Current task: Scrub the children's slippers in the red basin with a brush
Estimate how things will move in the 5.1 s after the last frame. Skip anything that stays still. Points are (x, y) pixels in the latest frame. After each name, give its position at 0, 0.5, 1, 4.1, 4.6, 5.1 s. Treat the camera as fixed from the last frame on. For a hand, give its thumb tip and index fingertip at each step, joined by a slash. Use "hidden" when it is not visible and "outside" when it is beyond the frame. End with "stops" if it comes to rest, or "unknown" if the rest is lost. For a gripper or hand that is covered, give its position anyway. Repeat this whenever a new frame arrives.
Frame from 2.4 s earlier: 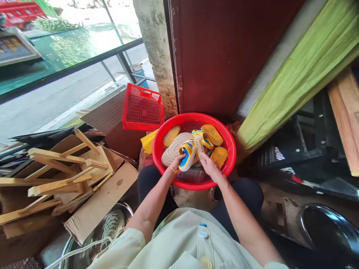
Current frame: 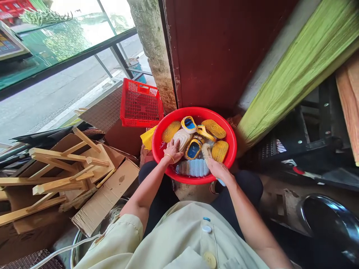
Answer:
scrub brush with blue handle: (209, 157) (210, 156) (199, 158) (200, 160) (209, 170) (207, 146)
cream clog: (180, 141) (183, 140) (185, 137) (192, 146) (191, 146) (199, 146)
left hand: (183, 155)/(180, 140) (181, 149)/(179, 138) (179, 144)/(180, 133) (192, 161)/(187, 148) (190, 152)/(186, 147) (201, 162)/(194, 149)
right hand: (210, 164)/(208, 156) (210, 162)/(210, 154) (206, 170)/(201, 161) (197, 150)/(197, 150) (211, 178)/(207, 171) (209, 158)/(209, 149)

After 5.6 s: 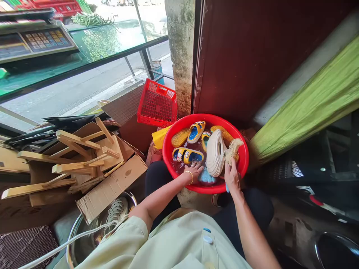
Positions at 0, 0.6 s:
light blue slipper: (206, 176) (199, 167)
left hand: (199, 185)/(206, 170) (192, 173)/(199, 161)

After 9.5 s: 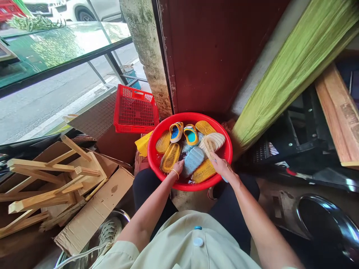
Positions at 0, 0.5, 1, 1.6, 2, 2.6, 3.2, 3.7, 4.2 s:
scrub brush with blue handle: (210, 152) (220, 150) (216, 154) (233, 152) (194, 152) (198, 146) (202, 146) (201, 149) (197, 150)
plain yellow clog: (204, 171) (209, 170) (210, 168) (208, 161) (196, 161) (195, 155) (190, 156) stops
left hand: (185, 160)/(185, 161) (207, 173)/(208, 163) (210, 182)/(211, 164) (207, 172)/(206, 155) (192, 157)/(191, 150) (195, 168)/(196, 157) (190, 164)/(190, 155) (186, 161)/(190, 157) (190, 164)/(190, 152)
right hand: (212, 161)/(211, 152) (218, 155)/(220, 150) (214, 157)/(218, 151) (229, 155)/(231, 152) (199, 161)/(197, 153) (196, 154)/(195, 146) (202, 151)/(200, 147) (202, 159)/(200, 151) (202, 164)/(200, 155)

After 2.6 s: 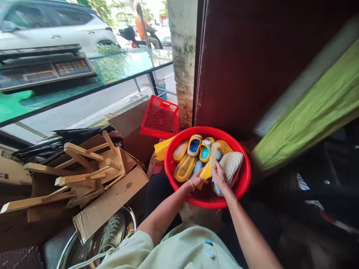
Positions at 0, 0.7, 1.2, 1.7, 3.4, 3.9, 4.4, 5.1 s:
scrub brush with blue handle: (214, 161) (219, 161) (217, 164) (213, 165) (219, 167) (209, 189) (212, 188) (220, 197)
plain yellow clog: (209, 169) (205, 169) (204, 169) (205, 168) (198, 164) (203, 162) (208, 166) (208, 170)
left hand: (208, 183)/(210, 171) (204, 177)/(205, 168) (200, 173)/(204, 170) (204, 177)/(204, 165) (195, 162)/(202, 165) (201, 166)/(200, 163) (207, 172)/(202, 164) (206, 171)/(202, 165)
right hand: (211, 168)/(211, 160) (218, 167)/(216, 162) (216, 175)/(215, 166) (216, 180)/(215, 170) (231, 184)/(224, 173) (214, 203)/(208, 188) (207, 182)/(205, 175) (227, 206)/(217, 193)

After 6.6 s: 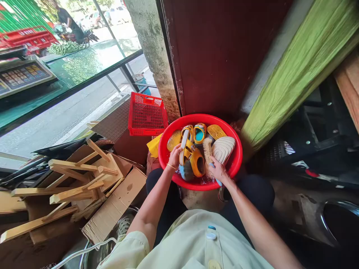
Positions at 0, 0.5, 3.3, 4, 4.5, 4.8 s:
scrub brush with blue handle: (209, 154) (209, 149) (196, 156) (216, 143) (224, 149) (207, 154)
yellow cartoon sandal with strap: (184, 147) (190, 156) (189, 154) (193, 154) (196, 159) (198, 154)
left hand: (182, 148)/(185, 145) (183, 153)/(192, 154) (186, 159)/(188, 153) (184, 157)/(189, 155) (195, 155)/(194, 151) (205, 163)/(198, 152)
right hand: (211, 166)/(210, 156) (211, 162)/(209, 153) (205, 167)/(201, 158) (218, 155)/(217, 147) (221, 157)/(224, 151) (211, 164)/(208, 157)

